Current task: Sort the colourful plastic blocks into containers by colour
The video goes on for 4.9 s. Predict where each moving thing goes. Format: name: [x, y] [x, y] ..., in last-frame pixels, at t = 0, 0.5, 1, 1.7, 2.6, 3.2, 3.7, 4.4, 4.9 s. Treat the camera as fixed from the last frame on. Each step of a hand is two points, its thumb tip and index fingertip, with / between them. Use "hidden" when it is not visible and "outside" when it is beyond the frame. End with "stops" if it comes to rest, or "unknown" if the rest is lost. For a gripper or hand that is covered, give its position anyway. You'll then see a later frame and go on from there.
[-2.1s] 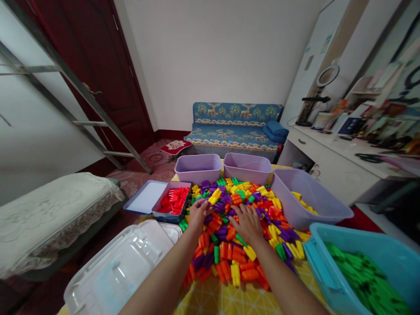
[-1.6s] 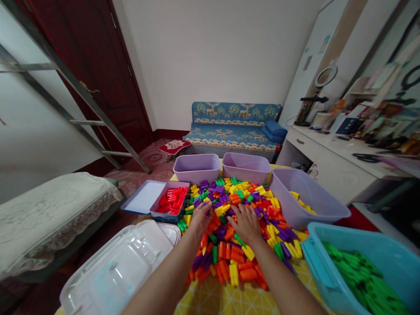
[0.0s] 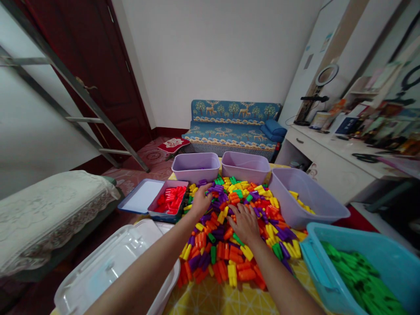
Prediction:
left hand: [213, 194]/[213, 185] [223, 218]/[220, 202] stops
right hand: [230, 216]/[230, 205] [229, 216]/[230, 205] [229, 215]/[230, 206] [230, 216]/[230, 205] [231, 216]/[231, 204] [231, 216]/[231, 203] [231, 216]/[231, 203] [232, 207]/[231, 204] [240, 205]/[234, 196]

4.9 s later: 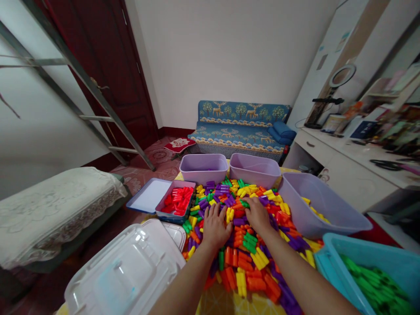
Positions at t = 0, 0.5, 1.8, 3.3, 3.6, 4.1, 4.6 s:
right hand: [249, 209]/[242, 199] [265, 218]/[265, 211] [255, 215]/[258, 219] [281, 223]/[285, 219] [277, 218]/[277, 216] [279, 290]/[299, 270] [240, 210]/[251, 198]

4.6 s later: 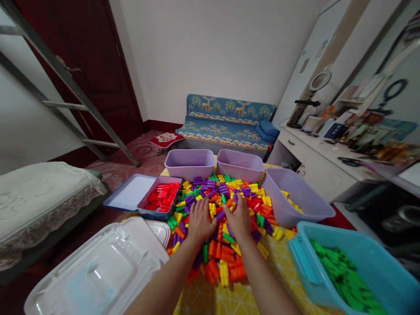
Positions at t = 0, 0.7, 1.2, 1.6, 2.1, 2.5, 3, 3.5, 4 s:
yellow plastic block: [213, 209] [213, 209] [206, 199] [238, 184] [289, 191] hidden hidden hidden hidden
left hand: [215, 216]/[209, 200] [210, 213]/[209, 208] [212, 215]/[210, 209] [212, 214]/[210, 201] [211, 214]/[209, 201] [211, 214]/[210, 201] [211, 215]/[210, 201] [212, 214]/[210, 201] [211, 213]/[208, 198]
right hand: [225, 204]/[236, 192] [229, 213]/[233, 202] [209, 204]/[203, 192] [240, 185]/[240, 186] [286, 193]/[285, 192] [270, 192]/[270, 192] [248, 194]/[250, 188] [241, 191]/[242, 192] [218, 203]/[217, 188]

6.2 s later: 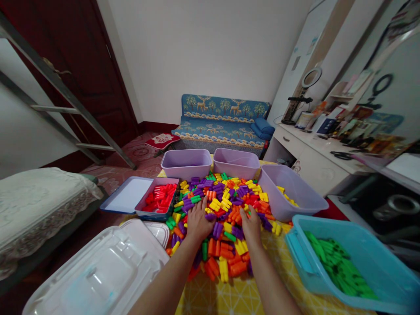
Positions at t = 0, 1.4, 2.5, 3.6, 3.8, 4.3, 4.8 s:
left hand: [211, 215]/[207, 197] [210, 219]/[208, 199] [196, 209]/[197, 202] [210, 198]/[206, 201] [210, 198]/[206, 203] [213, 209]/[215, 193] [199, 203]/[199, 192]
right hand: [241, 207]/[246, 201] [218, 204]/[217, 193] [219, 208]/[221, 196] stops

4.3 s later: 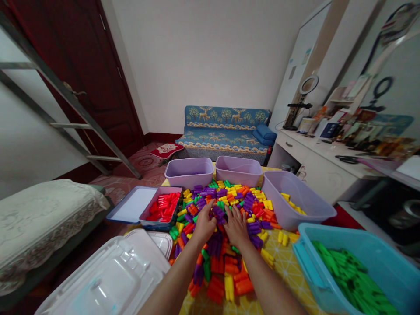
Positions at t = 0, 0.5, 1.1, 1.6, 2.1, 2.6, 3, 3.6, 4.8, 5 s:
purple plastic block: hidden [222, 211] [220, 214] [217, 212] [206, 208] [195, 182] [191, 174] hidden hidden hidden
left hand: [215, 218]/[217, 201] [202, 212]/[202, 201] [222, 218]/[221, 212] [222, 216]/[222, 213] [213, 210]/[213, 208] [200, 185]/[200, 186] [195, 177]/[195, 176] [204, 194]/[203, 188] [212, 216]/[213, 206] [212, 216]/[212, 207]
right hand: [225, 219]/[225, 206] [222, 218]/[225, 206] [224, 221]/[224, 206] [223, 218]/[225, 205] [222, 218]/[225, 207] [221, 218]/[224, 206] [221, 219]/[225, 206] [221, 218]/[225, 207] [230, 211]/[221, 201] [230, 212]/[222, 205]

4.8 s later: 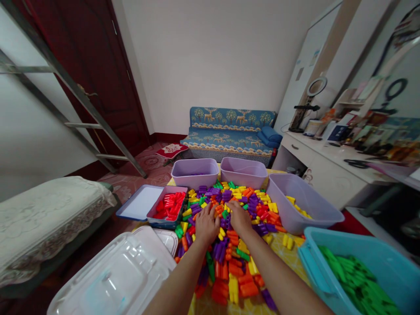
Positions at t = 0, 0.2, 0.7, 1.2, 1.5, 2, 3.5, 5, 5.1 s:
yellow plastic block: [228, 207] [232, 207] [287, 193] hidden hidden hidden hidden hidden hidden
left hand: [217, 216]/[217, 206] [217, 217]/[217, 207] [217, 216]/[217, 206] [217, 217]/[217, 206] [217, 216]/[216, 205] [220, 217]/[209, 199] [217, 214]/[218, 204] [220, 217]/[219, 210] [220, 217]/[219, 210]
right hand: [235, 212]/[225, 202] [234, 213]/[227, 206] [283, 196]/[283, 198] [272, 202]/[273, 201] [226, 203]/[224, 193] [221, 204]/[215, 194] [232, 210]/[230, 207] [239, 229]/[234, 219] [246, 229]/[241, 221]

